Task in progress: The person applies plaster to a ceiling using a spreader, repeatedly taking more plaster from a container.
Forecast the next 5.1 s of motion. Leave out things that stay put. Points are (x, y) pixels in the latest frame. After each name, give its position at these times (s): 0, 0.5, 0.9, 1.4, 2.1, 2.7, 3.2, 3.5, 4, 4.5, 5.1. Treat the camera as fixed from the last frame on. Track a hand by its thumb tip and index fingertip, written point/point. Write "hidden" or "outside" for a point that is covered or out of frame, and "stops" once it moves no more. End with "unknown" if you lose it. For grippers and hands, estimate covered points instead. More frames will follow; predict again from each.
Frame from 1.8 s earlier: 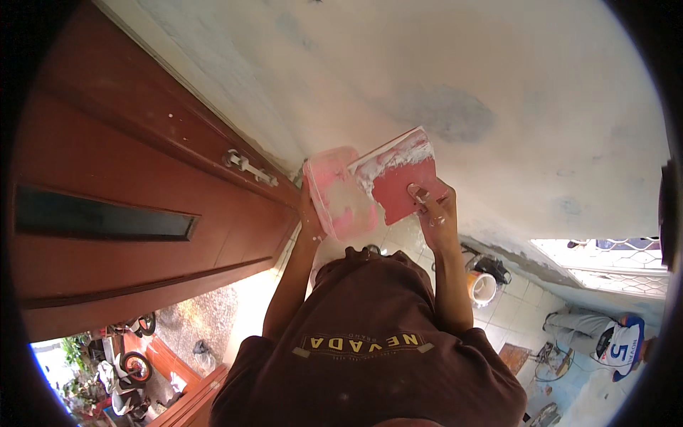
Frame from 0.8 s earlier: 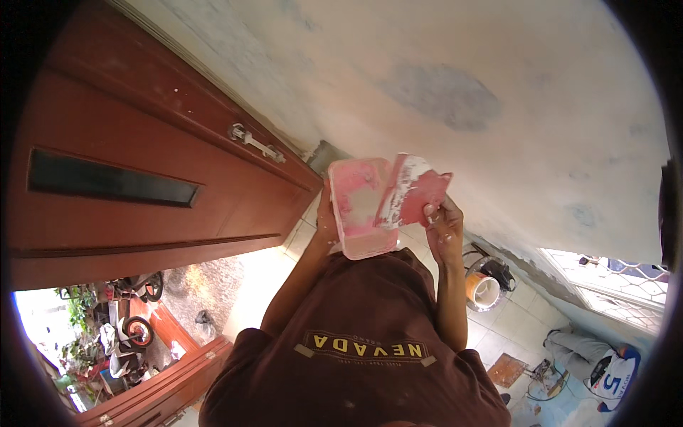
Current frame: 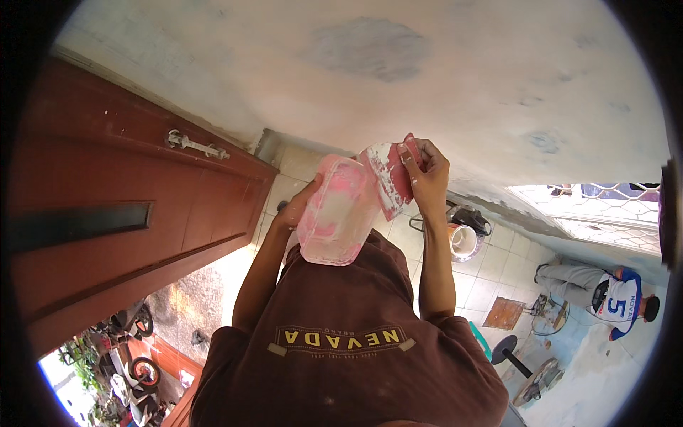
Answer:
pink translucent plastic container: (338, 210) (338, 221) (322, 184) (299, 178) (232, 184) (218, 178) (225, 178) (215, 180) (234, 178) (224, 178) (230, 175)
red plaster spreader: (392, 174) (397, 133) (371, 157) (377, 160) (260, 114) outside outside (165, 23) outside outside (202, 61)
left hand: (318, 173)/(341, 176) (316, 186)/(334, 187) (283, 168)/(310, 157) (266, 177)/(294, 161) (206, 190)/(228, 172) (193, 160)/(220, 155) (203, 154)/(229, 155) (193, 156)/(221, 155) (215, 153)/(241, 153) (203, 156)/(231, 153) (201, 160)/(230, 150)
right hand: (403, 147)/(404, 147) (421, 128)/(415, 129) (399, 164)/(401, 154) (402, 168)/(402, 153) (273, 116)/(283, 102) (161, 3)/outside outside (173, 25)/(177, 18) outside outside (214, 57)/(212, 52)

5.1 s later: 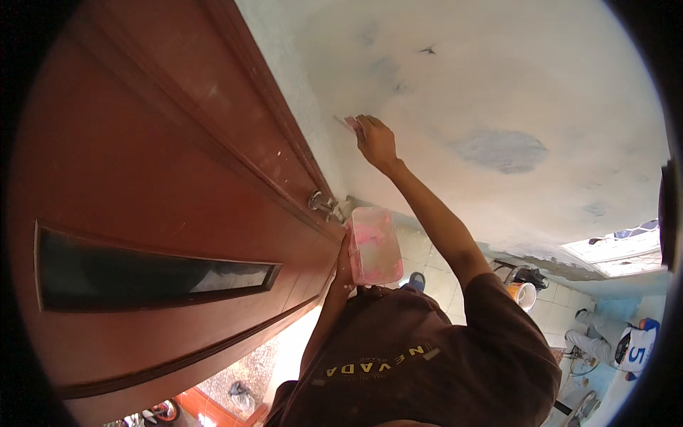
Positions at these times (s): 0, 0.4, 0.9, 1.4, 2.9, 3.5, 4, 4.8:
red plaster spreader: (350, 125) (509, 74) (339, 115) (524, 81) (473, 76) (548, 18) (433, 88) (464, 63)
left hand: (345, 227)/(371, 221) (356, 221)/(384, 217) (341, 225)/(362, 220) (345, 218)/(372, 217) (362, 213)/(387, 211) (355, 216)/(381, 217) (356, 218)/(381, 217) (348, 218)/(376, 214)
right hand: (365, 125)/(361, 118) (518, 80)/(522, 75) (350, 116)/(351, 112) (524, 94)/(526, 93) (486, 86)/(485, 80) (548, 27)/(555, 27) (456, 94)/(455, 86) (478, 66)/(476, 56)

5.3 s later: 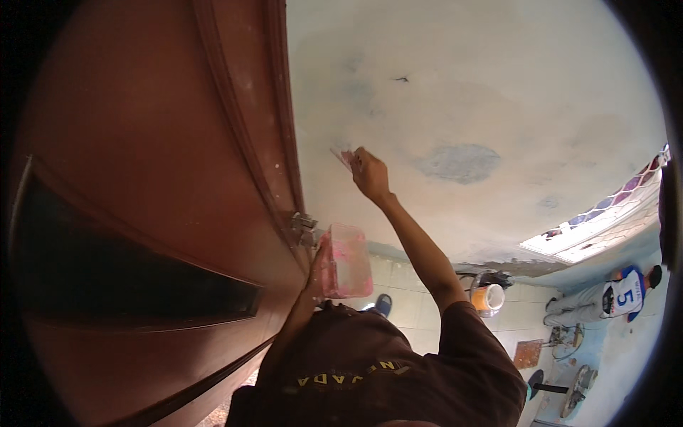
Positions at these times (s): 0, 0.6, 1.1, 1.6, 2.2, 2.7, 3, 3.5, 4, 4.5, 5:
pink translucent plastic container: (347, 262) (339, 267) (340, 265) (363, 251) (354, 256) (378, 264) (380, 271) (389, 274) (380, 257) (362, 250) (349, 253)
red plaster spreader: (345, 159) (460, 98) (413, 115) (390, 164) (431, 136) (523, 91) (406, 153) (482, 94) (394, 103) (415, 109) (458, 121)
left hand: (322, 239)/(350, 238) (315, 248)/(335, 245) (317, 245)/(340, 241) (338, 234)/(359, 228) (328, 245)/(346, 232) (352, 260)/(369, 246) (356, 269)/(371, 255) (366, 270)/(380, 257) (360, 246)/(378, 238) (342, 228)/(360, 226) (328, 233)/(347, 228)
right hand: (358, 154)/(362, 156) (466, 107)/(465, 106) (427, 118)/(422, 112) (396, 159)/(395, 158) (443, 138)/(443, 132) (520, 95)/(524, 94) (411, 151)/(412, 151) (483, 93)/(486, 97) (407, 105)/(407, 101) (427, 111)/(430, 107) (464, 122)/(472, 125)

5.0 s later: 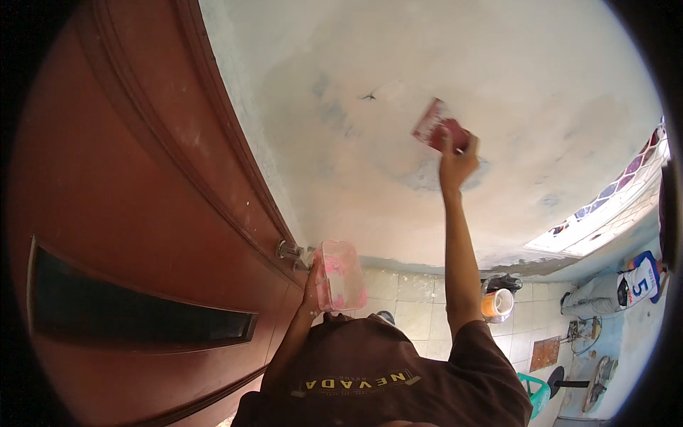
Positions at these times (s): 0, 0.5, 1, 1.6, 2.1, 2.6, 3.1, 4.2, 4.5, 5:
pink translucent plastic container: (340, 275) (340, 280) (343, 280) (338, 282) (332, 286) (335, 293) (342, 289) (354, 270) (356, 267) (347, 269)
red plaster spreader: (440, 128) (311, 125) (461, 144) (436, 110) (307, 179) (467, 39) (391, 108) (390, 150) (497, 58) (357, 158)
left hand: (317, 257)/(337, 251) (316, 261)/(338, 256) (319, 262)/(339, 256) (318, 263)/(337, 260) (307, 272)/(327, 264) (310, 271)/(337, 268) (318, 269)/(342, 265) (330, 256)/(353, 249) (329, 250)/(351, 242) (324, 249)/(345, 244)
right hand: (446, 128)/(456, 130) (324, 126)/(329, 124) (462, 147)/(468, 149) (443, 112)/(450, 109) (319, 179)/(317, 175) (463, 47)/(471, 48) (413, 111)/(410, 106) (405, 151)/(404, 146) (499, 66)/(503, 63) (367, 157)/(361, 154)

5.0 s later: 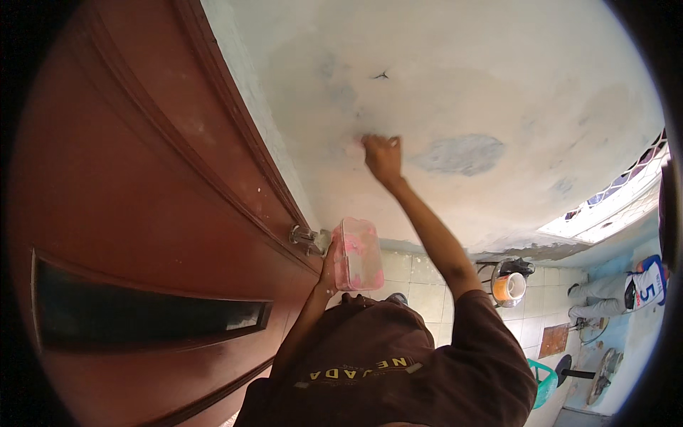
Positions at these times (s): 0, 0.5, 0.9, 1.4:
pink translucent plastic container: (357, 254) (352, 262) (347, 268) (351, 270)
red plaster spreader: (362, 143) (367, 134) (440, 64) (354, 145)
left hand: (334, 236)/(355, 230) (333, 242)/(357, 238) (328, 246)/(349, 243) (331, 249)/(349, 246)
right hand: (372, 142)/(365, 139) (385, 132)/(384, 129) (449, 66)/(454, 64) (365, 142)/(367, 141)

